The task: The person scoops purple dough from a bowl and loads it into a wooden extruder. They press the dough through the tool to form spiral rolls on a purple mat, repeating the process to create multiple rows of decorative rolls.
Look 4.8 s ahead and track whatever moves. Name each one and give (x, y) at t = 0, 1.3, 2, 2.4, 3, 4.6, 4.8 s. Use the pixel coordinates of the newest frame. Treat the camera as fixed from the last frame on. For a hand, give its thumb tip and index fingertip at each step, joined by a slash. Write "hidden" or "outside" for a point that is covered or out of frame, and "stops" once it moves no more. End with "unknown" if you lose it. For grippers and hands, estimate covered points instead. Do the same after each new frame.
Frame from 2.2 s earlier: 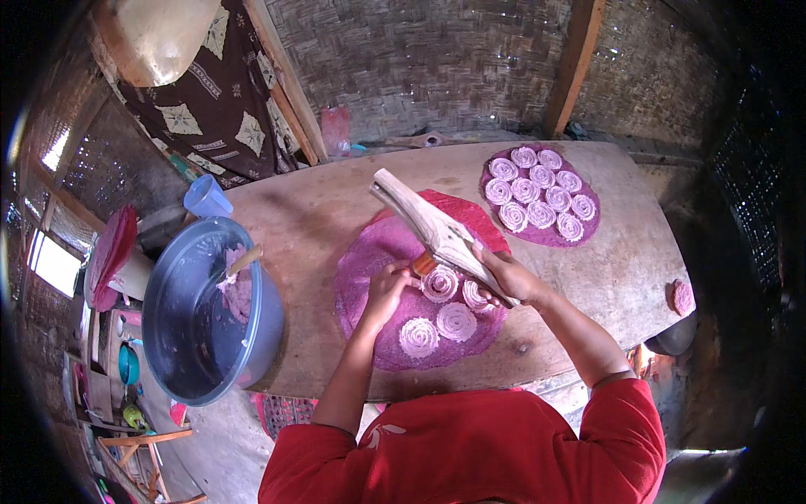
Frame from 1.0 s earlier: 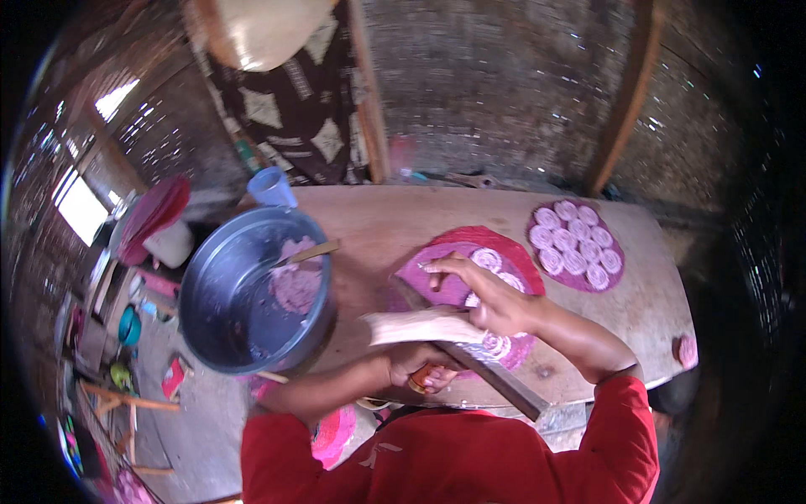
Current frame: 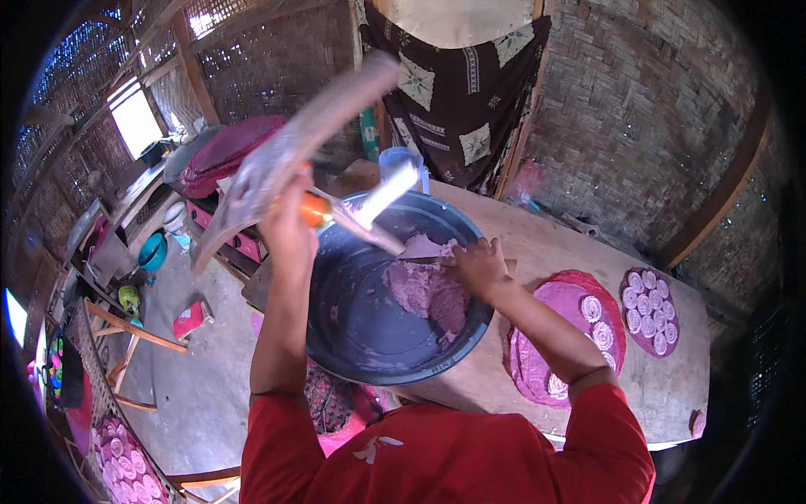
wooden-handled extruder barrel with brass tube: (275, 170) (383, 233) (402, 154) (387, 151) (381, 190) (562, 373) (573, 381)
wooden-handled extruder plunger with white piston: (356, 222) (288, 211) (305, 218) (292, 215) (281, 193) (604, 329) (617, 354)
wooden dough spatula: (443, 261) (479, 226) (450, 174) (452, 203) (454, 207) (482, 276) (482, 276)
left hand: (302, 178)/(301, 166) (401, 210)/(389, 198) (425, 152)/(417, 143) (393, 150)/(388, 139) (387, 189)/(382, 172) (574, 386)/(576, 360) (581, 396)/(586, 375)
right hand: (454, 261)/(456, 249) (506, 240)/(490, 222) (457, 230)/(454, 183) (467, 242)/(463, 216) (486, 246)/(462, 206) (607, 378)/(618, 322) (644, 374)/(607, 355)

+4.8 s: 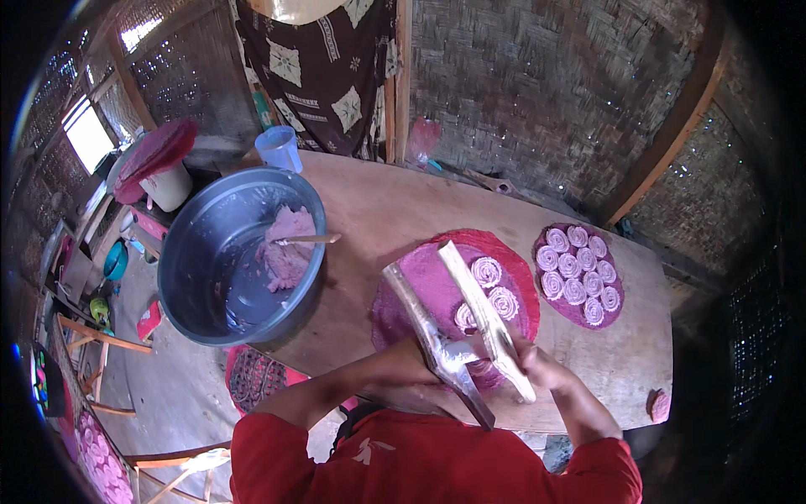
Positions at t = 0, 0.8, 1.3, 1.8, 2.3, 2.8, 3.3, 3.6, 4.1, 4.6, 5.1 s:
wooden-handled extruder barrel with brass tube: (443, 354) (635, 319) (639, 330) (634, 325) (548, 362) (477, 315) (439, 305) (441, 304) (453, 309) (446, 323) (448, 318)
wooden-handled extruder plunger with white piston: (489, 324) (674, 341) (675, 351) (673, 344) (606, 341) (524, 275) (455, 275) (458, 275) (467, 280) (458, 297) (456, 288)
stack of round purple and red mats: (453, 306) (457, 306) (417, 300) (441, 304) (453, 315) stops
left hand: (453, 373)/(464, 348) (407, 282)/(390, 260) (357, 301)/(347, 295) (466, 368)/(482, 376) (572, 265)/(594, 214) (439, 198)/(474, 176) (348, 220)/(380, 212) (343, 216)/(378, 211) (348, 214)/(380, 210) (356, 228)/(379, 228) (348, 215)/(372, 218)
right hand: (522, 355)/(484, 325) (642, 396)/(606, 338) (645, 404)/(614, 343) (646, 402)/(607, 343) (615, 395)/(542, 373) (569, 307)/(492, 344) (494, 297)/(479, 313) (501, 305)/(488, 309) (505, 313)/(494, 326) (499, 319)/(478, 337) (470, 307)/(430, 325)

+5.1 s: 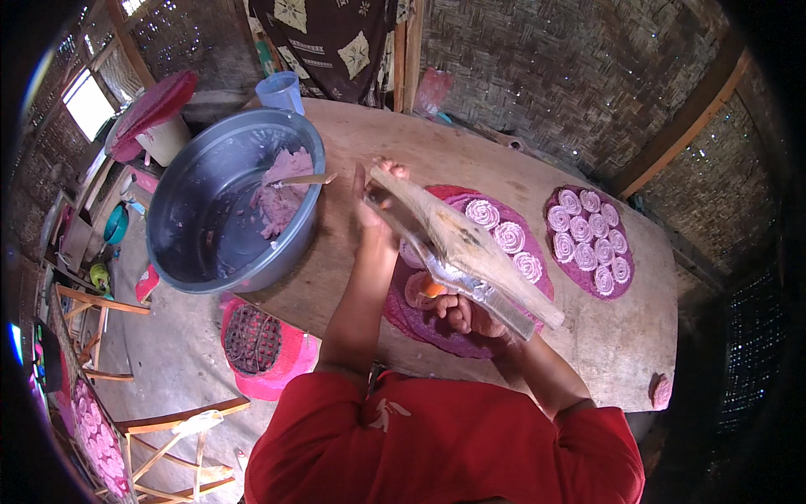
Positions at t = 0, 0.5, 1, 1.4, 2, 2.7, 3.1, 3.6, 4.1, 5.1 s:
wooden-handled extruder barrel with brass tube: (453, 276) (393, 267) (329, 311) (339, 309) (488, 248) (491, 259) (497, 260) (475, 271) (474, 276) (470, 301)
wooden-handled extruder plunger with white piston: (463, 243) (431, 231) (376, 329) (384, 326) (516, 225) (505, 237) (511, 237) (490, 251) (490, 254) (490, 285)
left hand: (350, 159)/(375, 162) (258, 109)/(282, 120) (241, 218)/(339, 312) (256, 218)/(352, 307) (406, 136)/(450, 136) (400, 163)/(431, 163) (410, 161)/(438, 163) (393, 169)/(410, 175) (393, 166)/(403, 173) (386, 202)/(413, 208)
right hand: (478, 265)/(433, 283) (464, 261)/(433, 287) (462, 303)/(443, 304) (450, 318)/(442, 295) (550, 249)/(517, 273) (538, 248)/(527, 289) (546, 255)/(541, 295) (535, 261)/(502, 289) (472, 290)/(472, 275) (530, 291)/(520, 339)

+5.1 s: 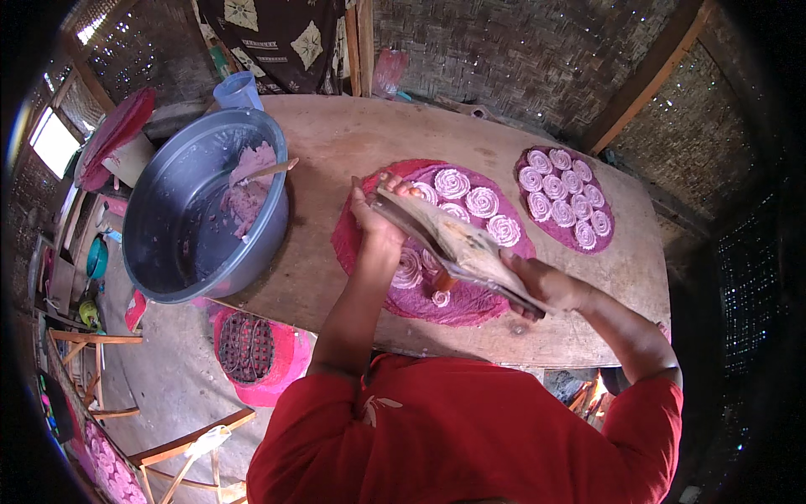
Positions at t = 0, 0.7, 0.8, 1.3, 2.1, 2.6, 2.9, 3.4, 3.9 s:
wooden-handled extruder barrel with brass tube: (451, 268) (439, 260) (433, 276) (443, 297) (424, 304) (421, 309) (419, 311) (193, 163) (74, 159)
wooden-handled extruder plunger with white piston: (469, 249) (462, 248) (453, 258) (465, 275) (451, 278) (411, 299) (399, 305) (150, 145) (161, 122)
left hand: (354, 183)/(380, 184) (351, 170)/(370, 182) (346, 178)/(363, 191) (355, 192)/(362, 211) (316, 159)/(329, 190) (438, 333)/(451, 302) (408, 312)/(420, 308) (191, 208)/(198, 197) (87, 147)/(91, 130)
right hand: (510, 250)/(508, 301) (502, 255)/(514, 301) (496, 262)/(510, 311) (495, 272)/(460, 300) (463, 306)/(461, 286) (496, 303)/(487, 306) (408, 220)/(404, 247) (125, 74)/(137, 44) (246, 118)/(244, 122)

